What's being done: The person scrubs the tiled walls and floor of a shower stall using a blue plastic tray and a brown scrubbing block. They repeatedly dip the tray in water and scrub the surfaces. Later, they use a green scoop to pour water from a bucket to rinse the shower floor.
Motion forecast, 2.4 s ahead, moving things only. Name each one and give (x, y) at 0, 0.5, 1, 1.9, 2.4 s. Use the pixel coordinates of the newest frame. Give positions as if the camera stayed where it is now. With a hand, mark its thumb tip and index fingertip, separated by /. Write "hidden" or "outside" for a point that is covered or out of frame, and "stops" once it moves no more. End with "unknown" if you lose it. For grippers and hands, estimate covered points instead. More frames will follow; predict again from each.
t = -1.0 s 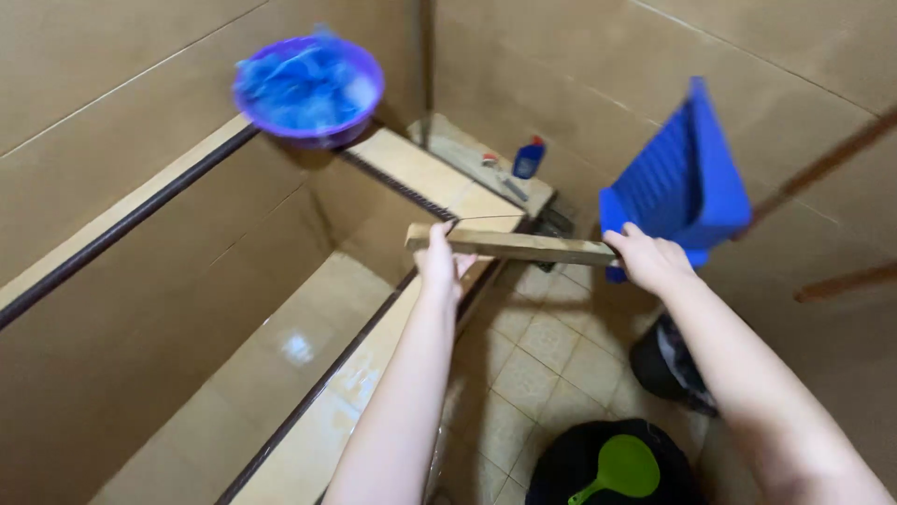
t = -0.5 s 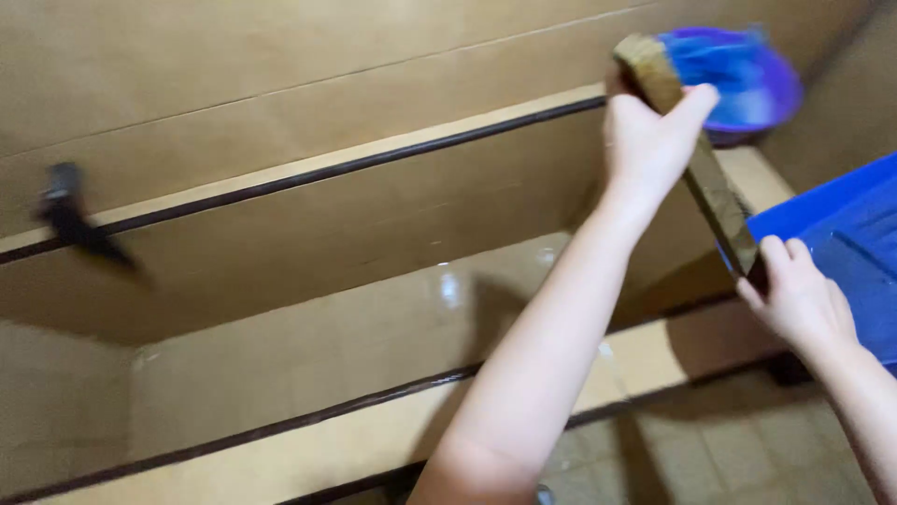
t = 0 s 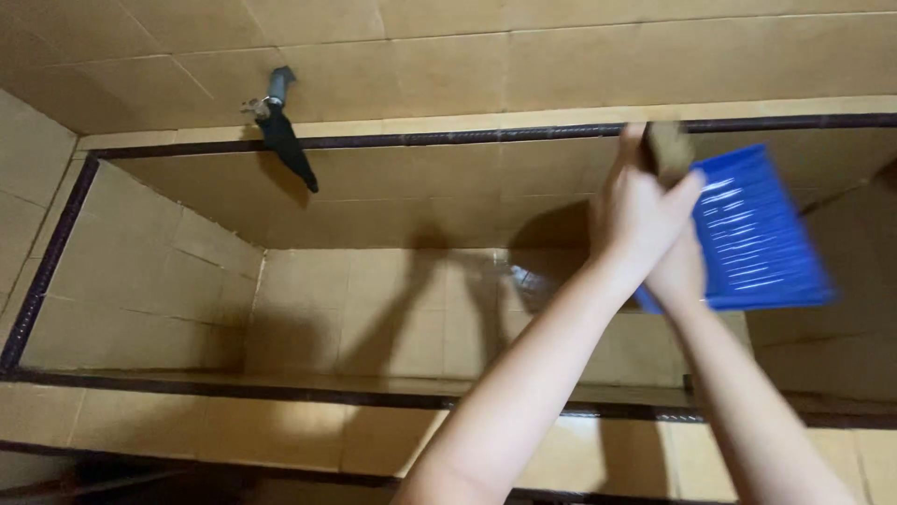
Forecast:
blue plastic dustpan tray with wooden handle: (732, 234) (448, 308) (432, 322) (551, 291) (537, 296)
left hand: (696, 172)/(647, 133) (434, 294)/(424, 273) (411, 322)/(397, 312) (523, 301)/(513, 290) (516, 310)/(506, 298)
right hand: (628, 239)/(657, 209) (536, 342)/(537, 323) (636, 366)/(632, 361) (645, 362)/(642, 358) (635, 364)/(632, 359)

